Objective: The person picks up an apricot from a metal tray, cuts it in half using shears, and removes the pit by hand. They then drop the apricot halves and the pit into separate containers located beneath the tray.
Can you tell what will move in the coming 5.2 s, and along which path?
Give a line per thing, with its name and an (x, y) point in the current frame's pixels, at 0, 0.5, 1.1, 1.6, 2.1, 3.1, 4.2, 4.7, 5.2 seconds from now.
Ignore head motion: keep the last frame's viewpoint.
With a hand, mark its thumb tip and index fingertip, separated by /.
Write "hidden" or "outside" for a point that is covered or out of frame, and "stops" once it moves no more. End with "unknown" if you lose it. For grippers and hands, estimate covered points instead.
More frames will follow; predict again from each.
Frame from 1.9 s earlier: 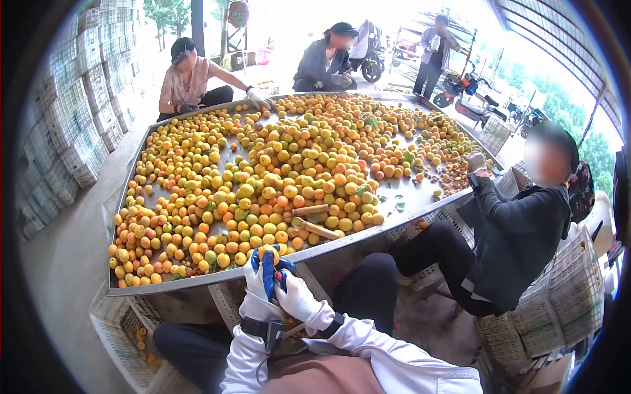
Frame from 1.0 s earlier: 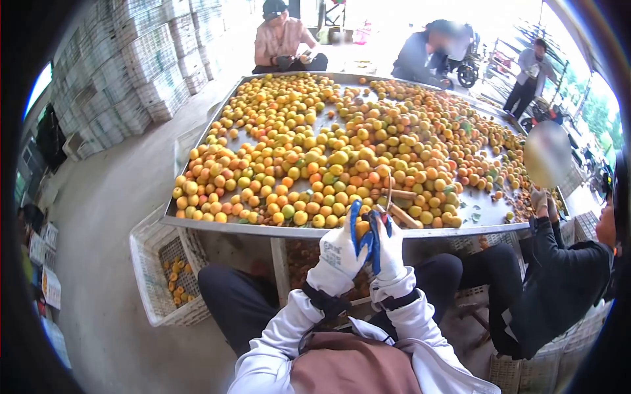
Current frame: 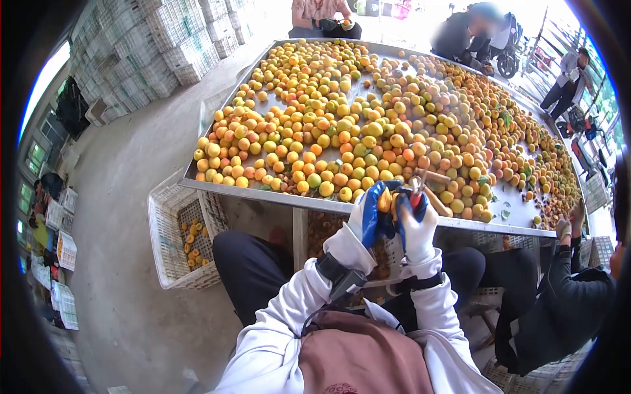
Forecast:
red-handled shears: (417, 193) (422, 181) (394, 187) (436, 186) (447, 210) (437, 203) (378, 217) (417, 214) (419, 214)
yellow-orange apricot: (389, 202) (399, 198) (365, 208) (371, 219) (384, 232) (386, 236) (369, 210) hidden hidden
left hand: (377, 182)/(399, 185) (247, 160)/(276, 163) (345, 198)/(359, 200) (361, 207)/(376, 211) (374, 217)/(385, 225) (393, 238)/(393, 222) (362, 200)/(370, 195) (175, 173)/(167, 164) (322, 149)/(311, 141)
right hand: (400, 199)/(401, 198) (414, 189)/(402, 184) (378, 196)/(373, 193) (425, 188)/(418, 178) (436, 197)/(425, 206) (427, 194)/(418, 207) (363, 226)/(359, 223) (416, 218)/(403, 212) (417, 229)/(419, 219)

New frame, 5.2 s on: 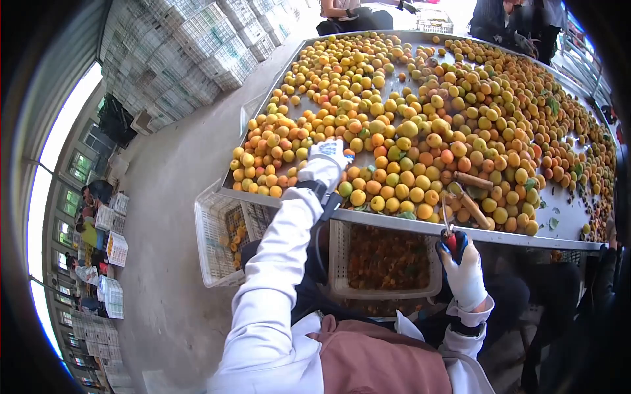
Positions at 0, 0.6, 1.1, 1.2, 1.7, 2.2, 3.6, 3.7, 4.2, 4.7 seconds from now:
red-handled shears: (449, 232) (421, 235) (396, 245) (397, 248) (400, 237) (400, 238) (420, 223) (418, 227) (406, 229) (407, 232)
orange apricot: (348, 155) (369, 179) (366, 213) (366, 216) (385, 224) (389, 224) (389, 236) (386, 230) (387, 235) (365, 242)
left hand: (351, 156)/(340, 147) (374, 192)/(379, 162) (365, 225)/(371, 195) (366, 229)/(374, 198) (380, 230)/(394, 213) (385, 228)/(397, 218) (400, 249)/(397, 225) (393, 235)/(393, 220) (390, 224)/(394, 221) (362, 237)/(361, 230)
right hand: (445, 250)/(449, 238) (420, 254)/(418, 240) (393, 260)/(391, 250) (392, 261)/(390, 250) (395, 250)/(390, 239) (392, 249)/(389, 241) (400, 239)/(396, 234) (399, 238)/(398, 230) (388, 244)/(398, 228) (393, 237)/(401, 235)

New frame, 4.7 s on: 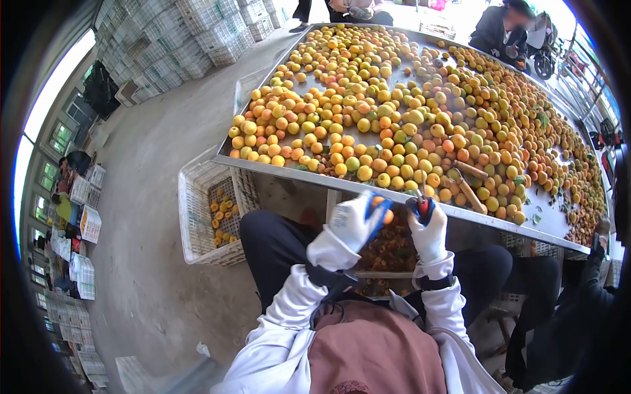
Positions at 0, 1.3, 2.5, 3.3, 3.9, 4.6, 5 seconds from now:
red-handled shears: (422, 203) (435, 213) (386, 228) (383, 215) (403, 186) (442, 166) (435, 175)
red-blushed apricot: hidden (380, 135) (370, 204) (380, 202) (401, 174) (417, 165) (425, 175)
left hand: (381, 204)/(379, 199) (378, 139)/(380, 126) (370, 219)/(369, 174) (383, 204)/(391, 196) (381, 175)/(395, 169) (409, 157)/(412, 152) (424, 171)/(424, 162)
right hand: (408, 207)/(416, 206) (429, 221)/(436, 212) (384, 243)/(384, 237) (378, 229)/(375, 223) (396, 194)/(397, 193) (427, 176)/(430, 167) (421, 190)/(433, 171)

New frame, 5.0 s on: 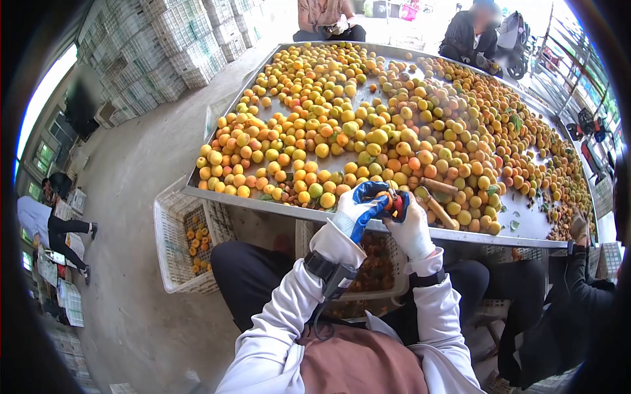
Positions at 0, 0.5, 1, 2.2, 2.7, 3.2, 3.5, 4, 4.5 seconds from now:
red-handled shears: (396, 199) (405, 195) (404, 187) (395, 185) (403, 179) (438, 198) (451, 206) (475, 200) (441, 204)
red-blushed apricot: (386, 200) (387, 201) (384, 195) (382, 192) (332, 167) hidden hidden hidden hidden
pale orange apricot: hidden hidden hidden hidden hidden (406, 148) (406, 148) (428, 149) (412, 178)
wooden-handled knife: (440, 213) (440, 213) (440, 213) (440, 213) hidden hidden hidden (446, 220) (457, 217)
left hand: (385, 196)/(385, 186) (378, 197)/(381, 193) (383, 199)/(387, 181) (373, 197)/(386, 177) (328, 169)/(333, 157) (211, 190)/(204, 167) (360, 173)/(364, 153) (431, 173)/(434, 169) (421, 190)/(418, 168)
right hand: (383, 215)/(395, 195) (389, 210)/(388, 202) (395, 194)/(388, 197) (381, 192)/(378, 189) (396, 192)/(403, 185) (440, 218)/(446, 203) (459, 221)/(459, 206) (475, 212)/(480, 207) (442, 212)/(440, 204)

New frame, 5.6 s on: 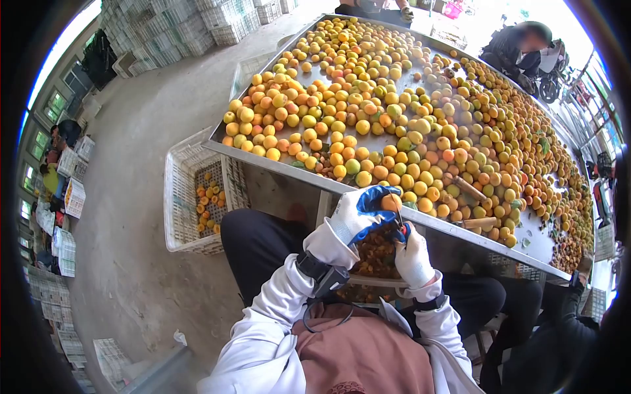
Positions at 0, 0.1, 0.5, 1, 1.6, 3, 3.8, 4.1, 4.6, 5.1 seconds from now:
red-handled shears: (401, 225) (401, 222) (396, 229) (429, 201) (427, 213) (486, 214) (416, 221) (443, 227) (479, 227) (483, 230)
pale orange apricot: (390, 203) (395, 203) (393, 206) (402, 208) (398, 215) (419, 229) (400, 204) (303, 165) hidden hidden
left hand: (394, 211)/(395, 194) (395, 211)/(400, 201) (397, 206)/(400, 204) (405, 221)/(406, 192) (398, 200)/(403, 195) (419, 205)/(428, 215) (415, 182)/(412, 191) (316, 147)/(320, 154) (384, 151)/(379, 124) (454, 162)/(457, 152)
right hand: (397, 239)/(397, 227) (400, 234)/(396, 221) (391, 237)/(380, 235) (416, 212)/(418, 203) (408, 221)/(412, 209) (475, 203)/(465, 219) (411, 226)/(423, 212) (438, 228)/(442, 222) (473, 233)/(476, 227) (474, 239)/(479, 233)

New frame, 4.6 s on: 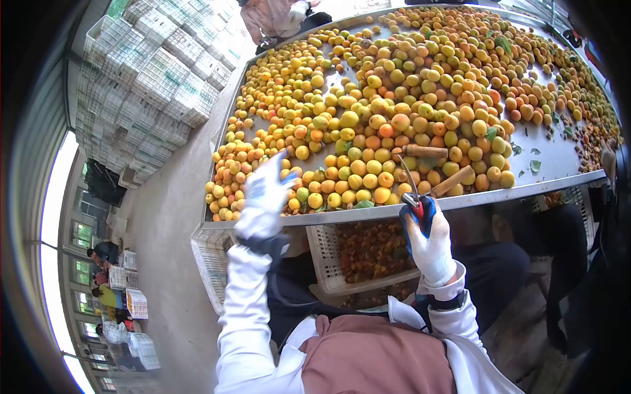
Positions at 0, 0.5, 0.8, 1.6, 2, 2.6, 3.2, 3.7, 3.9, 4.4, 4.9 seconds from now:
red-handled shears: (415, 202) (434, 198) (405, 205) (342, 247) (352, 234) (331, 241) (355, 203) (369, 189) (374, 189) (367, 173) (370, 167)
red-orange apricot: (386, 130) (385, 131) (382, 189) (318, 236) (339, 226) (315, 228) (326, 228) (338, 211) (338, 207) (337, 209) (345, 207)
left hand: (297, 176)/(284, 156) (385, 137)/(385, 124) (378, 201)/(382, 177) (309, 248)/(312, 228) (339, 237)/(335, 223) (297, 236)/(314, 225) (313, 229)/(327, 214) (333, 217)/(336, 199) (333, 218)/(334, 198) (321, 202)/(334, 190) (328, 196)/(347, 186)
right hand: (408, 213)/(412, 203) (425, 214)/(430, 203) (401, 220)/(403, 208) (348, 262)/(343, 249) (348, 254)/(347, 236) (331, 255)/(329, 248) (337, 200)/(328, 196) (349, 177)/(338, 185) (358, 176)/(342, 186) (355, 169)/(344, 185) (356, 161)/(345, 174)

